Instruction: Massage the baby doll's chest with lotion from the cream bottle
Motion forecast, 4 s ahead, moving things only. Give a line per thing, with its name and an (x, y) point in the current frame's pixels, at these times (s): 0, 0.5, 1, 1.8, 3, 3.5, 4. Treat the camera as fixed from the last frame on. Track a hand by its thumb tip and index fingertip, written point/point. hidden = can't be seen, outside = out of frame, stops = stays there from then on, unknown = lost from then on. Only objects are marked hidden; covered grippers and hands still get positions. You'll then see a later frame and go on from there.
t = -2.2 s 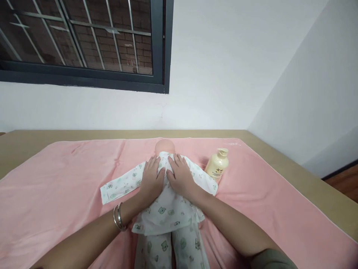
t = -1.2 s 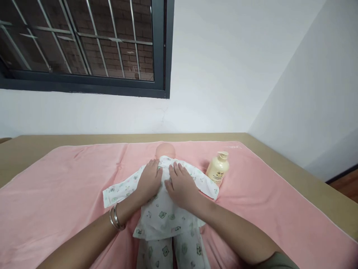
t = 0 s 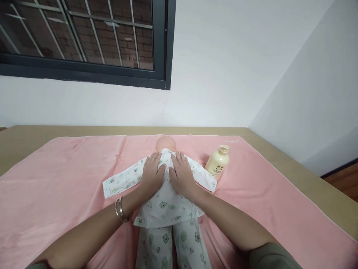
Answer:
baby doll in white patterned pajamas: (168, 192) (169, 192) (168, 191) (169, 189) (167, 199) (167, 199) hidden
left hand: (163, 164)/(163, 153) (164, 167)/(163, 155) (156, 167)/(154, 153) (158, 164)/(157, 154) (204, 140)/(215, 144) (167, 134)/(188, 138) (152, 137)/(177, 139)
right hand: (171, 166)/(171, 153) (175, 160)/(174, 148) (165, 175)/(162, 159) (168, 228)/(158, 205) (208, 153)/(214, 141) (158, 182)/(164, 151) (138, 209)/(143, 165)

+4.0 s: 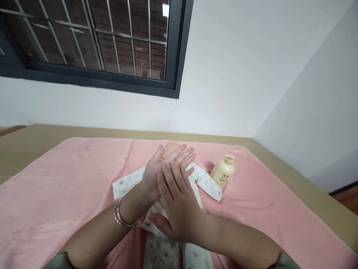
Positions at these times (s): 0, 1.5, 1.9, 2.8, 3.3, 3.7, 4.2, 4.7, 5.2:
left hand: (166, 145)/(188, 147) (165, 172)/(166, 161) (165, 173)/(166, 160) (165, 173)/(168, 162) (165, 172)/(167, 162) (167, 165)/(167, 155) (167, 161)/(168, 156) (168, 161)/(167, 154) (171, 173)/(169, 161)
right hand: (152, 211)/(157, 170) (172, 186)/(170, 168) (173, 174)/(170, 164) (173, 191)/(166, 177) (188, 176)/(180, 176) (176, 172)/(178, 162) (174, 175)/(176, 164) (173, 176)/(175, 164) (178, 169)/(180, 160)

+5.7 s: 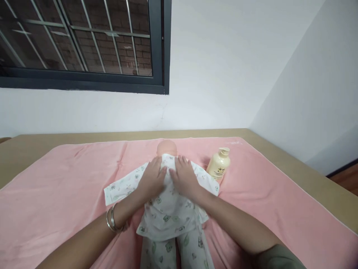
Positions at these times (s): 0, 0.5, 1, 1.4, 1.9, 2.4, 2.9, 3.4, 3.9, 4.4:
left hand: (164, 164)/(163, 156) (163, 169)/(164, 164) (163, 169)/(163, 161) (163, 161)/(163, 158) (163, 175)/(161, 163) (161, 169)/(161, 163) (161, 166)/(160, 159) (158, 168)/(159, 160) stops
right hand: (171, 169)/(175, 158) (166, 182)/(169, 164) (169, 169)/(173, 157) (167, 178)/(172, 162) (172, 166)/(176, 157) (167, 176)/(170, 161) (166, 180)/(170, 163) (173, 161)/(176, 152) (165, 174)/(164, 158) (164, 177)/(163, 162)

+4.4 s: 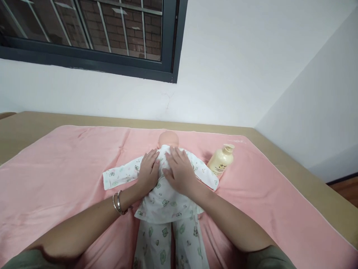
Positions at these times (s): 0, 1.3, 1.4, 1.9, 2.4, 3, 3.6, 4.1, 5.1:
left hand: (158, 160)/(161, 152) (208, 151)/(215, 155) (202, 158)/(211, 167) (151, 126)/(176, 130) unknown
right hand: (165, 168)/(165, 153) (232, 153)/(225, 141) (229, 144)/(224, 134) (140, 180)/(152, 145) (133, 196)/(147, 149) (149, 176)/(161, 142) (162, 172)/(162, 156) (163, 173)/(161, 158) (160, 173)/(159, 157)

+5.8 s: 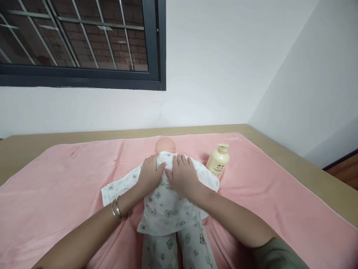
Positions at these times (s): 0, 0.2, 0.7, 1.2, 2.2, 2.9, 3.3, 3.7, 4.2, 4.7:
left hand: (164, 162)/(162, 155) (165, 166)/(163, 158) (165, 172)/(166, 164) (166, 170)/(166, 160) (163, 171)/(161, 158) (161, 167)/(161, 155) (161, 167)/(162, 156) (165, 172)/(163, 159) (166, 174)/(164, 160) (161, 164)/(161, 156)
right hand: (168, 169)/(173, 156) (168, 166)/(171, 156) (168, 163)/(170, 155) (170, 162)/(173, 153) (170, 174)/(173, 161) (171, 169)/(173, 158) (172, 167)/(174, 156) (174, 160)/(176, 152) (175, 158)/(176, 152) (169, 167)/(169, 156)

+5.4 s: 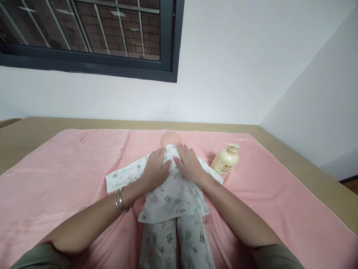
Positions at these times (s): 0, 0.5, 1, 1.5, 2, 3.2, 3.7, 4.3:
left hand: (168, 158)/(167, 148) (172, 164)/(171, 153) (171, 163)/(171, 156) (170, 162)/(171, 155) (162, 158)/(165, 149) (159, 158)/(160, 148) (160, 158)/(161, 149) (159, 149)/(162, 144)
right hand: (175, 157)/(177, 146) (175, 155)/(178, 148) (177, 155)/(177, 150) (176, 153)/(175, 149) (177, 156)/(178, 145) (168, 199)/(162, 178) (175, 206)/(168, 198) (173, 209)/(170, 212)

